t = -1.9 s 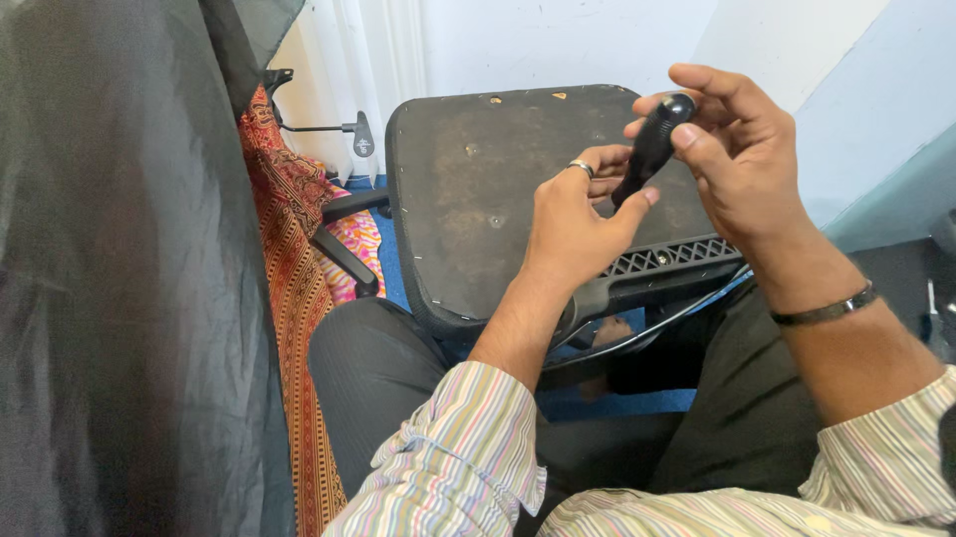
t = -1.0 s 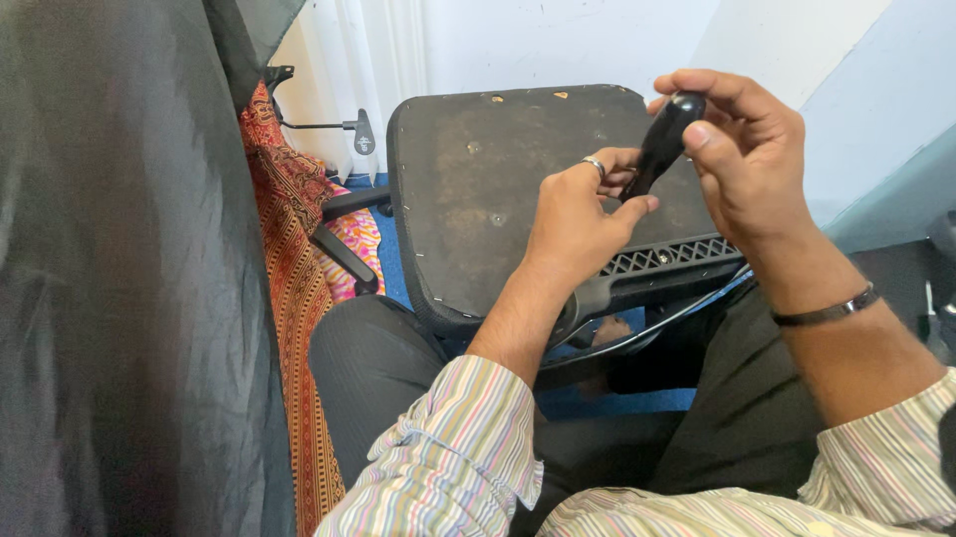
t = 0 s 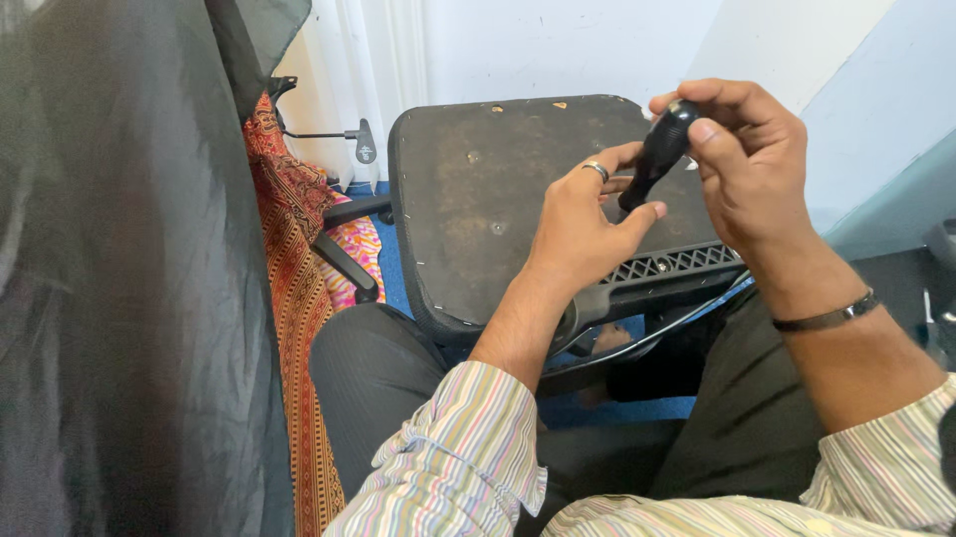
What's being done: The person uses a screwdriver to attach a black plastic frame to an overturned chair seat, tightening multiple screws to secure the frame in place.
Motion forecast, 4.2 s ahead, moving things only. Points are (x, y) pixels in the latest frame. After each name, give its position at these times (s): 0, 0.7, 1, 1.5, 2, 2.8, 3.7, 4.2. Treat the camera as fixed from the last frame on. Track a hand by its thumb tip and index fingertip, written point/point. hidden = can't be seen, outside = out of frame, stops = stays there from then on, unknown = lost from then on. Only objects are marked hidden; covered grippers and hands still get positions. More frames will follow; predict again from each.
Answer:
left hand: (662, 204)/(648, 142) (666, 204)/(649, 165) (664, 201)/(652, 165) (665, 209)/(638, 173) (663, 208)/(645, 172) (648, 200)/(645, 148) (665, 208)/(647, 175) (666, 214)/(645, 182)
right hand: (696, 124)/(685, 97) (693, 144)/(689, 113) (705, 141)/(692, 109) (691, 133)/(689, 99) (696, 127)/(692, 97) (682, 134)/(691, 87) (705, 113)/(698, 77) (713, 116)/(705, 84)

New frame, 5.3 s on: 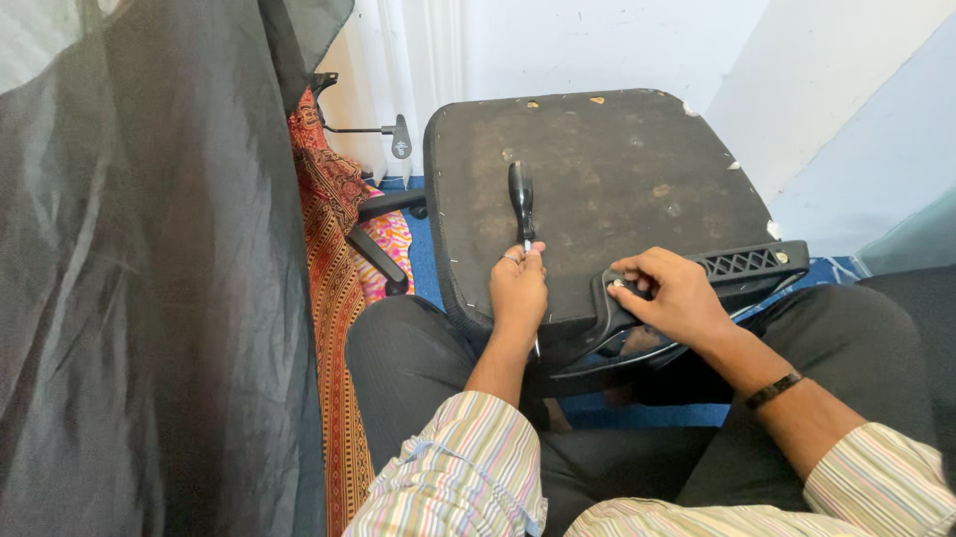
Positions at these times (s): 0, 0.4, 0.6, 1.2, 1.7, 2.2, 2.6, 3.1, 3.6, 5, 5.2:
black-handled screwdriver: (524, 224) (523, 225) (530, 224) (531, 226) (563, 231) (583, 240) (588, 244) (583, 242) (583, 242) (584, 227) (598, 216)
left hand: (536, 251)/(546, 246) (538, 249)/(545, 252) (546, 249)/(549, 252) (546, 251)/(545, 263) (573, 258)/(565, 263) (584, 273)/(576, 274) (587, 265)/(576, 274) (596, 269)/(569, 290) (595, 271)/(568, 289) (600, 256)/(574, 276) (608, 237)/(586, 264)

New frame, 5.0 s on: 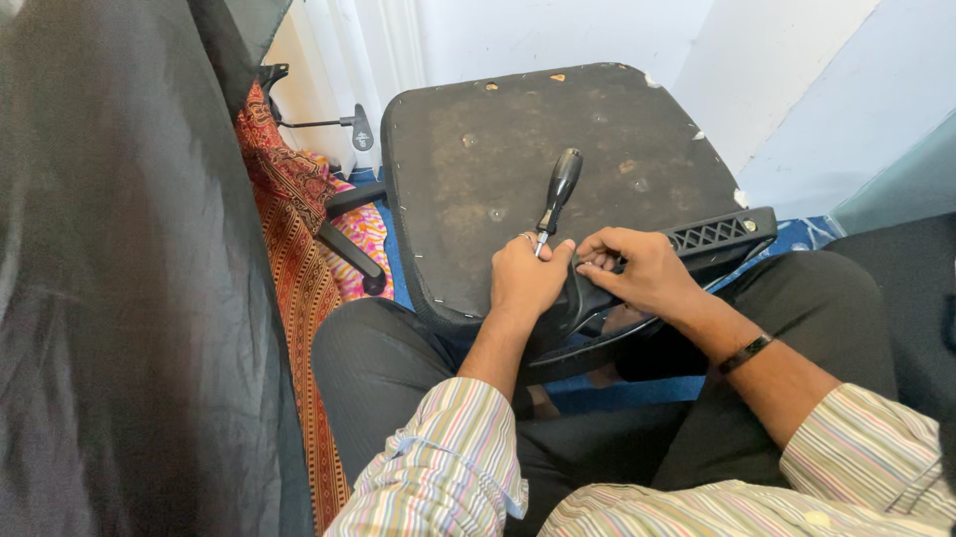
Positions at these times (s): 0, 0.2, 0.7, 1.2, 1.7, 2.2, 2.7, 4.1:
black-handled screwdriver: (551, 213) (565, 201) (558, 199) (555, 191) (627, 174) (847, 168) outside (752, 140)
small silver screw: (581, 264) (582, 263) (585, 262) (593, 258) (663, 192) (846, 212) outside hidden
left hand: (569, 242)/(544, 264) (576, 222)/(555, 251) (571, 220)/(553, 250) (569, 216)/(552, 247) (638, 209)/(615, 234) (842, 204)/(818, 216) outside/(949, 267) (645, 282)/(638, 238)
right hand: (585, 271)/(583, 250) (594, 270)/(587, 257) (585, 266)/(588, 252) (602, 254)/(596, 243) (668, 202)/(678, 193) (849, 222)/(860, 214) outside (769, 107)/(837, 41)

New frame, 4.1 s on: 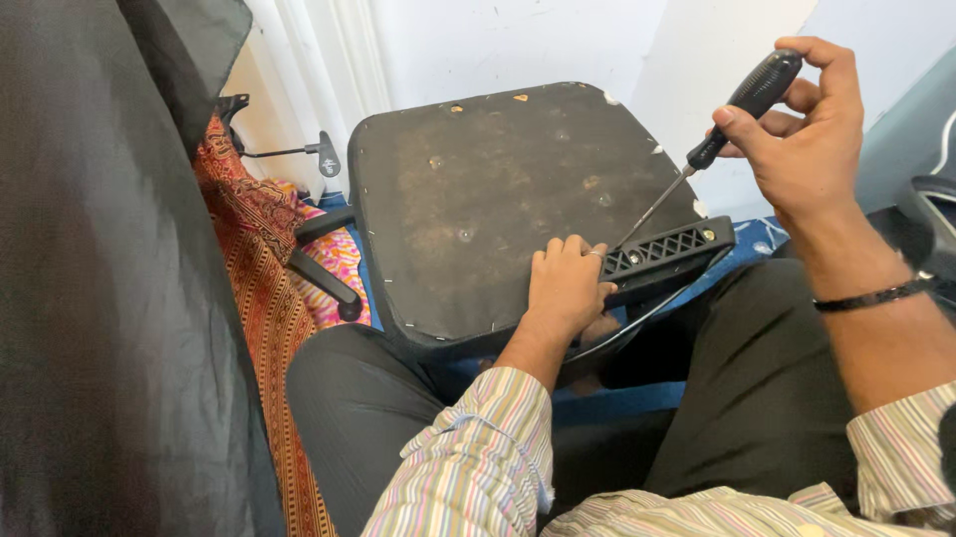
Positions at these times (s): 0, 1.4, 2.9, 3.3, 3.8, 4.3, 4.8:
black-handled screwdriver: (708, 149) (714, 166) (703, 164) (704, 165) (711, 164) (709, 171) (741, 215)
left hand: (615, 290)/(606, 246) (634, 264)/(619, 228) (719, 185)/(694, 150) (720, 191)/(686, 168) (716, 187)/(711, 150) (732, 193)/(710, 154) (686, 209)/(662, 197)
right hand: (722, 116)/(782, 53) (720, 124)/(750, 68) (738, 112)/(745, 84) (722, 145)/(741, 85) (757, 130)/(754, 72) (751, 123)/(766, 80) (784, 192)/(771, 162)

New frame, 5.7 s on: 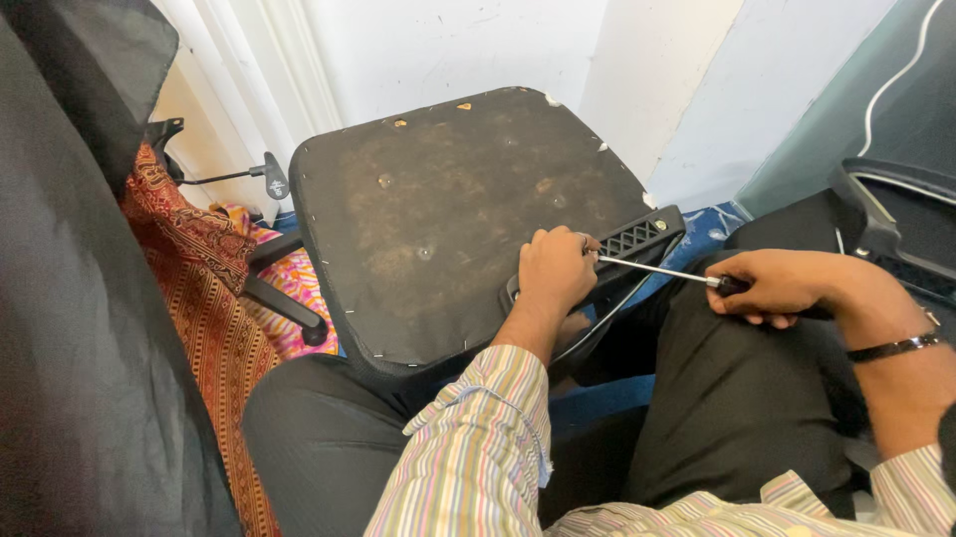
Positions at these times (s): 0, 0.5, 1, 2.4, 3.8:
black-handled screwdriver: (732, 285) (752, 231) (757, 181) (863, 203) (693, 218)
black chair seat with armrest frame: (474, 215) (474, 215) (474, 215) (479, 204) (494, 215)
small silver screw: (593, 254) (649, 222) (713, 184) hidden hidden
left hand: (594, 257)/(596, 249) (598, 254)/(588, 258) (708, 176)/(699, 180) (625, 281)/(596, 214) (537, 313)/(516, 268)
right hand: (718, 312)/(728, 316) (711, 242)/(754, 260) (725, 180)/(718, 183) (849, 212)/(861, 186) (679, 231)/(672, 214)

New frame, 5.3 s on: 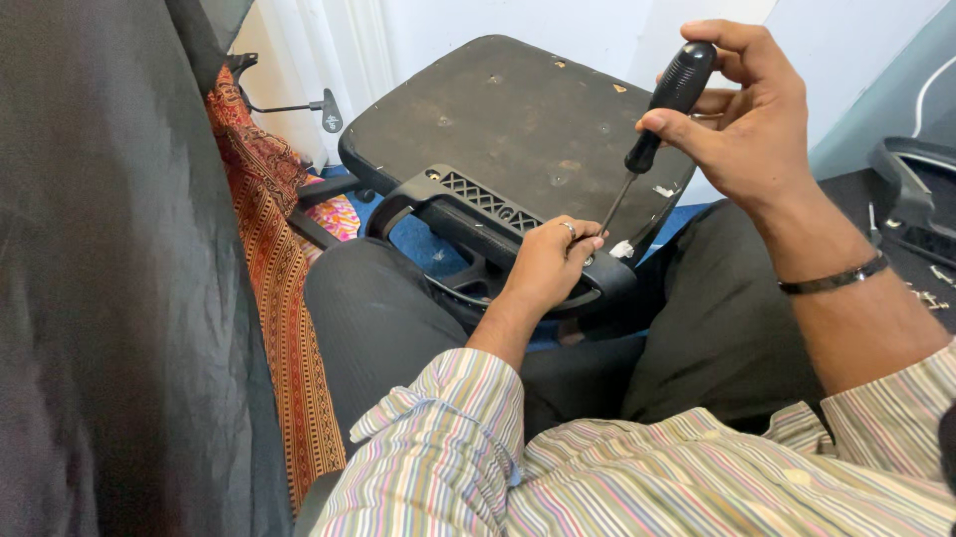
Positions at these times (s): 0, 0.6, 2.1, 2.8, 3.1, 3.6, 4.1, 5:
left hand: (598, 241)/(601, 227) (597, 212)/(592, 201) (663, 161)/(640, 110) (669, 169)/(648, 138) (670, 171)/(654, 135) (666, 164)/(644, 128) (665, 176)/(639, 148) (664, 172)/(637, 139)
right hand: (649, 115)/(690, 35) (682, 73)/(678, 37) (709, 80)/(697, 46) (718, 81)/(701, 64) (724, 83)/(714, 58) (717, 101)/(705, 65) (693, 87)/(690, 49) (674, 94)/(683, 51)

